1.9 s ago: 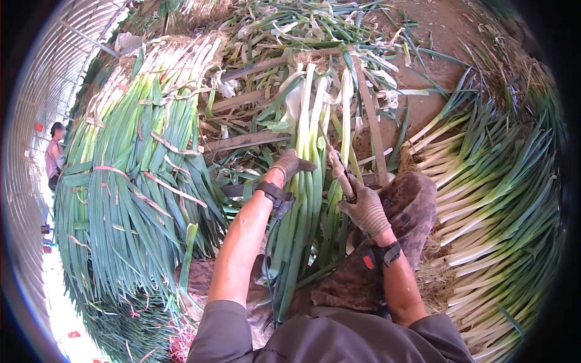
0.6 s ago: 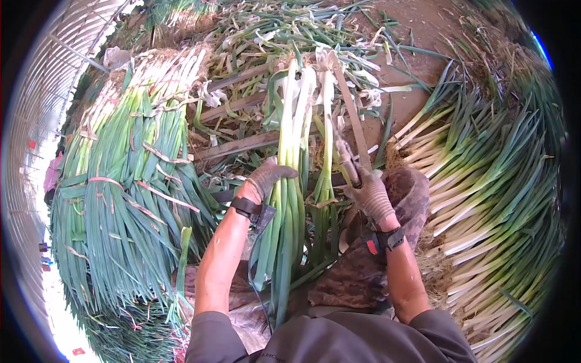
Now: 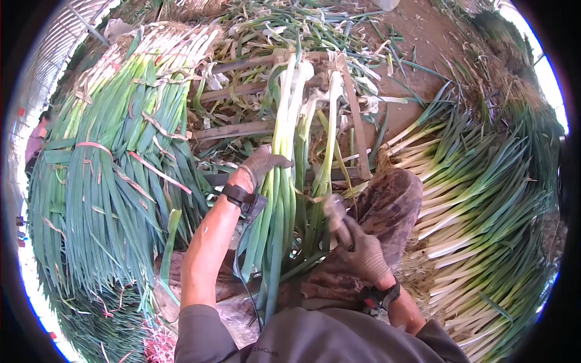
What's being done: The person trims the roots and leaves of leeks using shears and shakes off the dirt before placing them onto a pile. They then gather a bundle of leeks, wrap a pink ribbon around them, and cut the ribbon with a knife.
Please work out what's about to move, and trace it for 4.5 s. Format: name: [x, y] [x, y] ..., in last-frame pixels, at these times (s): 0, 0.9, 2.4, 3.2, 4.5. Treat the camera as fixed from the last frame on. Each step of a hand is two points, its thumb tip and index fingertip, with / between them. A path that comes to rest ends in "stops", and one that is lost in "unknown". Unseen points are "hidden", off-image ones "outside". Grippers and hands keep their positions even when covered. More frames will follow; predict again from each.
bunch of leeks: [281, 168] [265, 156] outside [380, 199] [449, 167]
single leek: [330, 150] [333, 137] hidden hidden hidden
metal trimming tool with hose: [337, 220] [295, 250] hidden hidden hidden
handful of stripped leek leaves: hidden hidden [158, 100] [197, 137] [200, 101]
left hand: [290, 163]/[291, 156] [273, 161]/[276, 153] [288, 116]/[212, 38] [127, 95]/[124, 92] [187, 124]/[178, 88]
right hand: [340, 248]/[349, 218] [318, 151]/[332, 146] outside [384, 221]/[378, 175] [437, 186]/[440, 161]

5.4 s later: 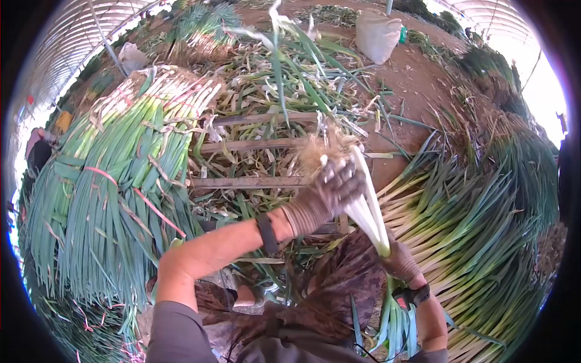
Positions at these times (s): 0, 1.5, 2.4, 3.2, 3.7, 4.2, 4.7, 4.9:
bunch of leeks: [381, 243] [277, 204] [329, 220] [473, 289] [481, 274] [470, 278] [467, 271] [469, 270]
left hand: [340, 198]/[362, 184] [286, 257]/[291, 258] [291, 183]/[311, 191] [373, 219]/[357, 203] [247, 212]/[255, 214] [229, 239]/[243, 243] [244, 238]/[256, 248] [258, 238]/[268, 249]
right hand: [379, 255]/[379, 242] [282, 232]/[290, 222] [320, 286]/[336, 249] [430, 296]/[440, 296] [435, 279]/[445, 282] [423, 290]/[439, 302] [420, 270]/[427, 286] [417, 269]/[424, 285]

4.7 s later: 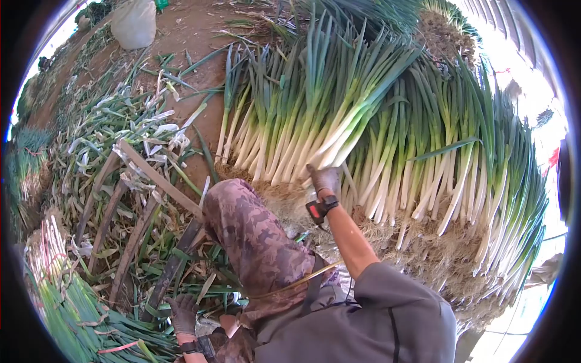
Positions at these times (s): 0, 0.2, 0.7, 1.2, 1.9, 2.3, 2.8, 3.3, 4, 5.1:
bunch of leeks: [352, 125] [356, 121] [358, 113] [347, 112] stops
metal trimming tool with hose: hidden hidden hidden hidden [215, 298] [214, 294] [198, 308] [204, 290] [211, 284] [224, 300]
left hand: [165, 301]/[183, 294] [171, 289]/[188, 285] [207, 298]/[203, 291] [203, 291]/[207, 292] [198, 308]/[201, 309] [170, 303]/[171, 311] [225, 304]/[226, 302] [178, 314]/[187, 309] [197, 275]/[185, 281] [165, 309]/[154, 307]
right hand: [308, 167]/[334, 169] [305, 169]/[331, 171] [330, 120]/[361, 123] [337, 133]/[345, 131] [220, 294]/[217, 280] [222, 301]/[217, 293] [220, 314]/[211, 302] [228, 300]/[220, 289] [227, 297]/[222, 282] [229, 303]/[223, 295]

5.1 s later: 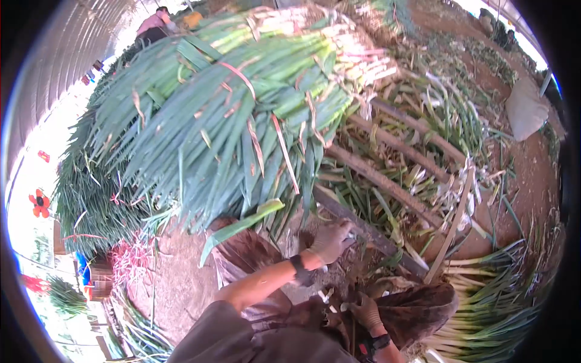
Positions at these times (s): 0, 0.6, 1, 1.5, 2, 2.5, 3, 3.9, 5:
long knife: hidden hidden [218, 280] [218, 280] [218, 280] [221, 277] [176, 261] [380, 219] [390, 217]
large bundle of leeks: [254, 109] [254, 109] [254, 109] [254, 109] [254, 109] [254, 109] [254, 109] [254, 109] [271, 106]
left hand: [350, 240]/[350, 224] [228, 126]/[214, 103] [207, 246]/[201, 239] [250, 304]/[242, 312] [261, 239]/[263, 235] [227, 294]/[224, 295] [198, 269]/[196, 268] [228, 125]/[202, 91] [273, 149]/[259, 125]
right hand: [349, 305]/[353, 296] [334, 288]/[338, 279] [329, 299]/[333, 295] [334, 300]/[336, 296] [324, 300]/[329, 299] [325, 300]/[332, 300] [307, 277]/[314, 263] [334, 270]/[330, 277] [343, 267]/[341, 272]

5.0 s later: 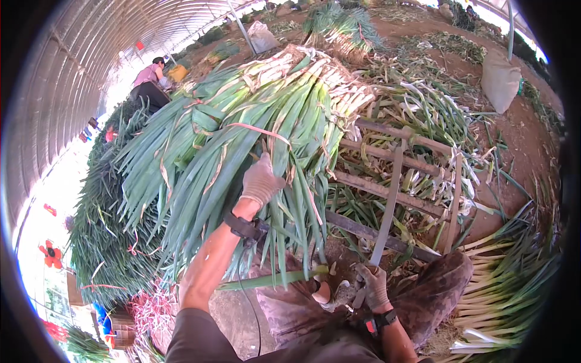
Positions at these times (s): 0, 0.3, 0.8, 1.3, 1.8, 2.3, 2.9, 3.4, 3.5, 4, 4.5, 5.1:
long knife: [389, 213] [390, 212] [455, 225] [473, 223] [415, 217] [474, 261] [402, 295] [398, 278] [400, 263] [402, 290] [437, 224] [429, 182]
large bundle of leeks: [272, 145] [283, 151] [362, 203] [394, 217] [365, 205] [374, 218] stops
pink ribbon: [259, 130] [277, 138] [380, 219] [414, 220] [379, 209] [380, 213] [384, 217] [378, 214] [379, 216] [377, 206] [355, 205] [307, 143]
pink ribbon: hidden hidden hidden [409, 129] [414, 116] [397, 131] stops
left hand: [281, 178]/[267, 161] [308, 196]/[298, 183] [409, 308]/[424, 281] [387, 270]/[381, 238] [347, 244]/[357, 226] [364, 276]/[363, 254] [375, 212]/[379, 203] [373, 211]/[370, 203] [372, 212]/[369, 205] [371, 198]/[370, 190] [336, 202]/[333, 199] [386, 129]/[385, 130]
right hand: [360, 266]/[359, 271] [361, 265]/[360, 270] [410, 268]/[405, 269] [424, 283]/[425, 276] [349, 259]/[346, 253] [453, 306]/[443, 310] [404, 350]/[407, 347] [399, 328]/[408, 317] [402, 313]/[412, 302] [410, 343]/[417, 332] [431, 275]/[438, 265] [434, 212]/[436, 213]

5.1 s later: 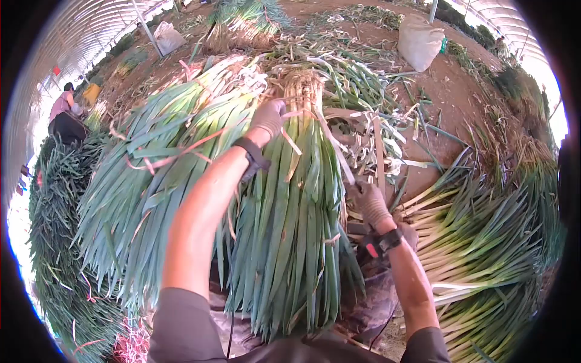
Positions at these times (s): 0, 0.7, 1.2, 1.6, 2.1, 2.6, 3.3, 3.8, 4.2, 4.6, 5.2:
long knife: [340, 156] [335, 142] [354, 111] [278, 137] [270, 127] [268, 119] [273, 127] [273, 127] [276, 117] [302, 153] [259, 245]
pink ribbon: [300, 113] [318, 103] [317, 109] [210, 56] [263, 96] [262, 97] [255, 96] [265, 97] [263, 113] [74, 71] [246, 192]
pink ribbon: hidden [257, 88] [257, 88] [257, 88] [246, 81] [248, 84] [248, 76] [265, 71] [284, 77] [150, 66] [172, 142]
left hand: [279, 111]/[279, 111] [306, 97]/[306, 94] [307, 107]/[305, 105] [206, 58]/[204, 54] [245, 88]/[249, 84] [251, 101]/[247, 97] [239, 92]/[239, 90] [265, 86]/[258, 85] [275, 91]/[277, 95] [104, 66]/[108, 63] [211, 163]/[211, 164]
right hand: [352, 186]/[356, 186] [346, 169]/[349, 169] [357, 133]/[358, 136] [287, 162]/[291, 165] [277, 149]/[282, 152] [273, 135]/[278, 136] [282, 145]/[286, 147] [282, 149]/[287, 145] [278, 130]/[282, 132] [317, 188]/[319, 182] [295, 298]/[298, 274]

